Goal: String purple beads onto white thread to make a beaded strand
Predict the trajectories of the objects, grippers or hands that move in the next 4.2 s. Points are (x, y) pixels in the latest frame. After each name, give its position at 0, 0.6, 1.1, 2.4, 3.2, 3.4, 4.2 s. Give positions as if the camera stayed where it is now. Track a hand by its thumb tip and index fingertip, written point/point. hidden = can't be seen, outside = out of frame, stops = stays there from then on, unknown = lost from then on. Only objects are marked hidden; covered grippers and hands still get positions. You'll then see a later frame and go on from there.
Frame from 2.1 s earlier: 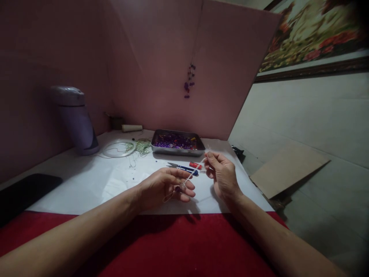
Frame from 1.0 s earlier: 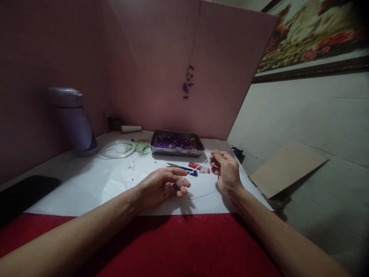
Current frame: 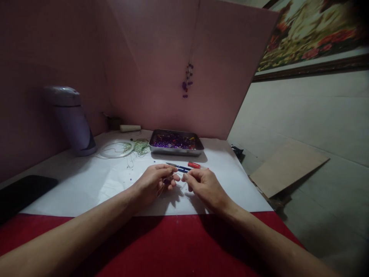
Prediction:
white thread with purple bead: (171, 183) (177, 187) (183, 179) (171, 187) stops
left hand: (176, 171)/(179, 170) (185, 175)/(185, 170) (182, 182)/(187, 177) (178, 169)/(178, 175) stops
right hand: (184, 175)/(186, 187) (186, 169)/(186, 174) (200, 155)/(199, 159) (179, 172)/(182, 180) stops

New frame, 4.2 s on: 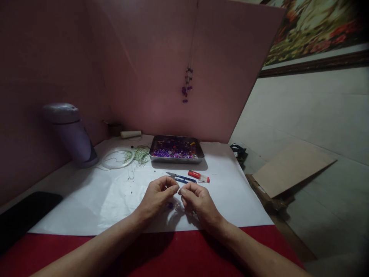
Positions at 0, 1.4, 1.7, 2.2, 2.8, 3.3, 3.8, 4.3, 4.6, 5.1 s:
white thread with purple bead: (171, 205) (172, 205) (171, 205) (171, 204) (171, 207) (171, 205) (172, 185) hidden hidden hidden
left hand: (179, 187)/(177, 189) (182, 190)/(180, 189) (178, 189)/(178, 191) (176, 189)/(177, 192) (164, 161)/(165, 160) (169, 147)/(171, 148) (189, 151)/(192, 152) (180, 147)/(183, 149) (179, 146)/(182, 148) (185, 142)/(188, 143)
right hand: (181, 189)/(183, 196) (181, 190)/(184, 197) (180, 190)/(182, 197) (178, 191)/(182, 197) (181, 185)/(185, 190) (175, 184)/(178, 189) (171, 186)/(174, 192) stops

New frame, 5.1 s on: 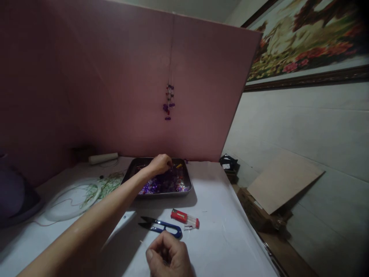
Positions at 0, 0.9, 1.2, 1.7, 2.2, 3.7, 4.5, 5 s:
white thread with purple bead: hidden (145, 246) outside outside outside outside stops
small red bead: hidden hidden hidden (135, 225) (137, 243) (140, 249) (141, 248) (140, 251)
left hand: (170, 168)/(174, 168) (174, 182)/(176, 184) (164, 166)/(166, 166) (136, 222)/(137, 218) (139, 242)/(138, 245) (141, 250)/(142, 250) stops
right hand: (147, 252)/(148, 258) (145, 252)/(148, 260) (147, 248)/(151, 257) (153, 242)/(157, 251) (146, 264)/outside (147, 264)/outside (145, 266)/outside (147, 264)/(149, 275)

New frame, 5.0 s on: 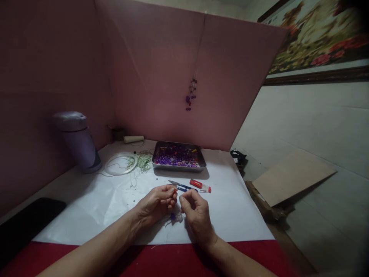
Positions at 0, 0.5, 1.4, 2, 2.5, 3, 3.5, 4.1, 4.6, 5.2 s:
right hand: (181, 197)/(181, 204) (180, 197)/(181, 203) (180, 197)/(181, 204) (179, 198)/(181, 205) (179, 198)/(181, 203) (180, 197)/(180, 203) (180, 197)/(181, 204) (176, 201)/(177, 200) (177, 200)/(177, 200) (181, 198)/(185, 193)

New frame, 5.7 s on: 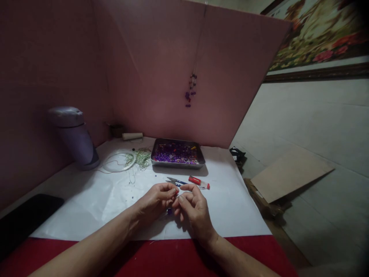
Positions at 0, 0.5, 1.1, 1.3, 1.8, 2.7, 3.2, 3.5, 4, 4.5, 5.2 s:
left hand: (179, 191)/(179, 194) (178, 191)/(180, 194) (178, 192)/(181, 192) (178, 193)/(181, 192) (178, 194)/(180, 193) (178, 195)/(180, 191) (179, 195)/(180, 190) (179, 195)/(180, 190) (179, 196)/(180, 189) (179, 197)/(181, 190) (178, 193)/(179, 187)

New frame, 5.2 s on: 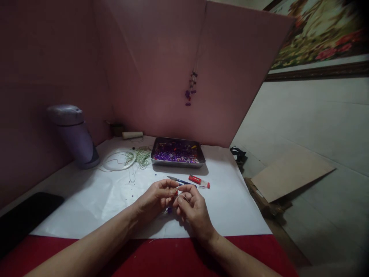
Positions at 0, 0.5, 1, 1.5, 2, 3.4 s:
left hand: (178, 192)/(179, 186) (176, 194)/(174, 190) (170, 191)/(171, 189) (174, 188)/(173, 191) (178, 188)/(175, 191) (178, 187)/(175, 192)
right hand: (178, 195)/(179, 191) (178, 196)/(179, 185) (177, 197)/(178, 186) (181, 191)/(180, 186) (178, 195)/(176, 197) (200, 180)/(196, 181)

